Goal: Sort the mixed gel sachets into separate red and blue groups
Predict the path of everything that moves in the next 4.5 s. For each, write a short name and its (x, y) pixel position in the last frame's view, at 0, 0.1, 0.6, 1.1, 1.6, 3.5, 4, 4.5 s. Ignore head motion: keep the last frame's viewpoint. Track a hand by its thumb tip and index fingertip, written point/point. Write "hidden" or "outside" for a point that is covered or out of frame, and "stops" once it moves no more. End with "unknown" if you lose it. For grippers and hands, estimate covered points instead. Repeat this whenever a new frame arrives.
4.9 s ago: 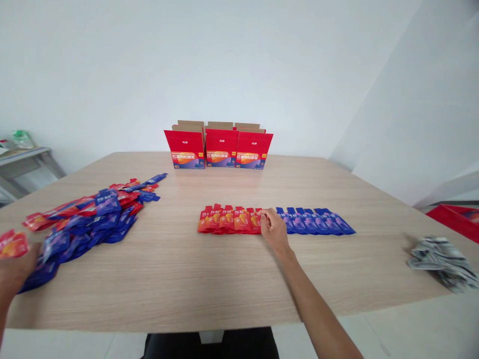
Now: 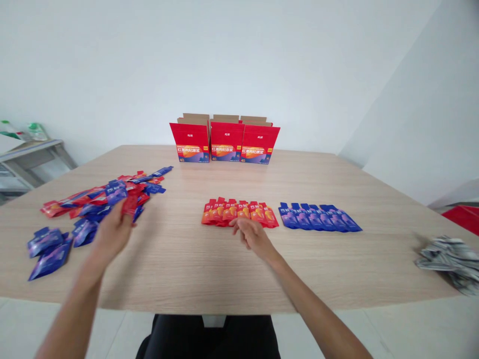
red gel sachet: hidden (174, 217) (226, 233) (226, 210) stops
right hand: (237, 221)/(229, 228) (223, 230)/(214, 238) (222, 233)/(230, 244) (224, 205)/(235, 209) (226, 208)/(233, 212) (243, 220)/(238, 222) (244, 220)/(240, 221) (232, 223)/(230, 226)

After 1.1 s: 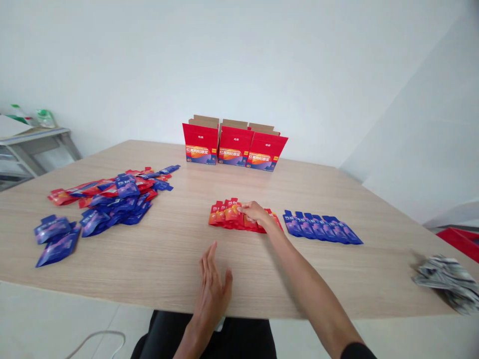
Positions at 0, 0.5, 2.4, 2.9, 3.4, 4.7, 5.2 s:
red gel sachet: hidden hidden hidden hidden (69, 184) (250, 213) (249, 214)
left hand: (224, 268)/(215, 245) (221, 268)/(212, 244) (81, 177)/(76, 177) unknown
right hand: (231, 208)/(242, 213) (233, 211)/(239, 215) (251, 224)/(246, 225) (252, 223)/(247, 224) (242, 226)/(238, 228) (250, 212)/(252, 218) (250, 215)/(253, 215)

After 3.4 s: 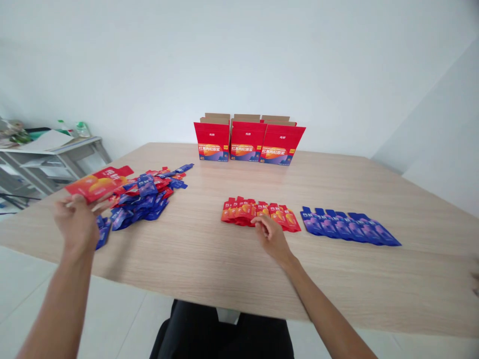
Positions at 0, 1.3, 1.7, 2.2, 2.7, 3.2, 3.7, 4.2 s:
red gel sachet: (98, 184) (263, 209) (261, 211) stops
left hand: (94, 198)/(87, 203) (238, 260)/(241, 260) (237, 259)/(237, 257) (238, 261)/(236, 257) (229, 257)/(231, 256) (124, 193)/(122, 192) unknown
right hand: (254, 222)/(250, 225) (263, 208)/(266, 214) (263, 211)/(267, 211) (263, 213)/(268, 214) (266, 211)/(272, 213) (264, 219)/(265, 227) (267, 219)/(268, 229) (265, 219)/(267, 231)

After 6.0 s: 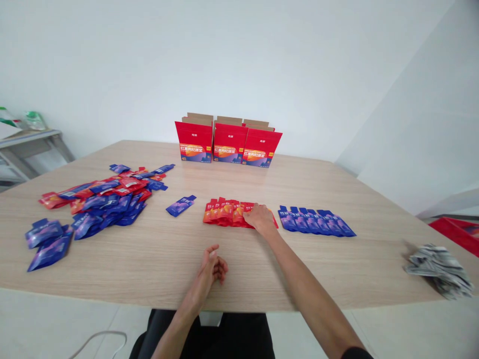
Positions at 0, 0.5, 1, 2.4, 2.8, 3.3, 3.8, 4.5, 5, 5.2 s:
blue gel sachet: (180, 205) (180, 205) (178, 204) (293, 235) (297, 215) stops
left hand: (215, 249)/(218, 249) (200, 226)/(202, 225) (181, 212)/(172, 207) (243, 257)/(239, 256) (236, 258)/(232, 256) (240, 262)/(235, 257) (134, 228)/(135, 228) unknown
right hand: (245, 212)/(256, 208) (247, 211)/(258, 207) (238, 233)/(234, 234) (284, 239)/(289, 226) (292, 217)/(297, 210) (289, 216)/(296, 212) (295, 216)/(296, 210) (299, 217)/(296, 214) stops

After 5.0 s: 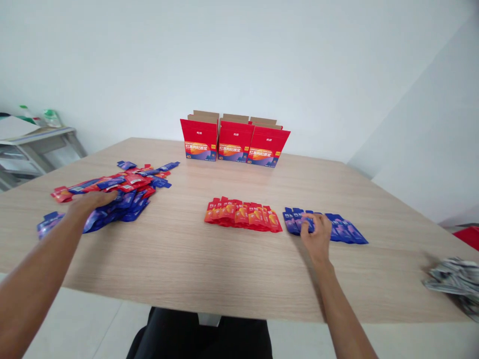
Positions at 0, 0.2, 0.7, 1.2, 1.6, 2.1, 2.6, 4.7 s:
blue gel sachet: hidden hidden (231, 245) (246, 259) (247, 268) (277, 266) (321, 220) (316, 221)
blue gel sachet: (61, 244) (61, 244) (61, 244) (61, 244) hidden hidden hidden (125, 261)
right hand: (305, 221)/(302, 217) (307, 220)/(302, 216) (250, 255)/(248, 232) (255, 261)/(247, 251) (242, 288)/(261, 257) (274, 278)/(288, 251) (319, 220)/(323, 217) (285, 261)/(281, 253)

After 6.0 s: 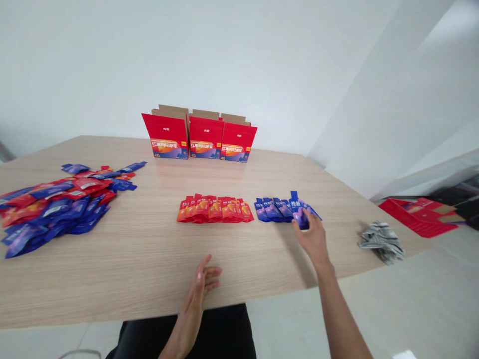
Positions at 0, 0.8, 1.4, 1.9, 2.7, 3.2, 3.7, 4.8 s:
blue gel sachet: outside outside outside outside outside hidden hidden (273, 242)
left hand: (199, 273)/(211, 255) (204, 270)/(210, 256) (207, 272)/(212, 259) (111, 251)/(115, 247) unknown

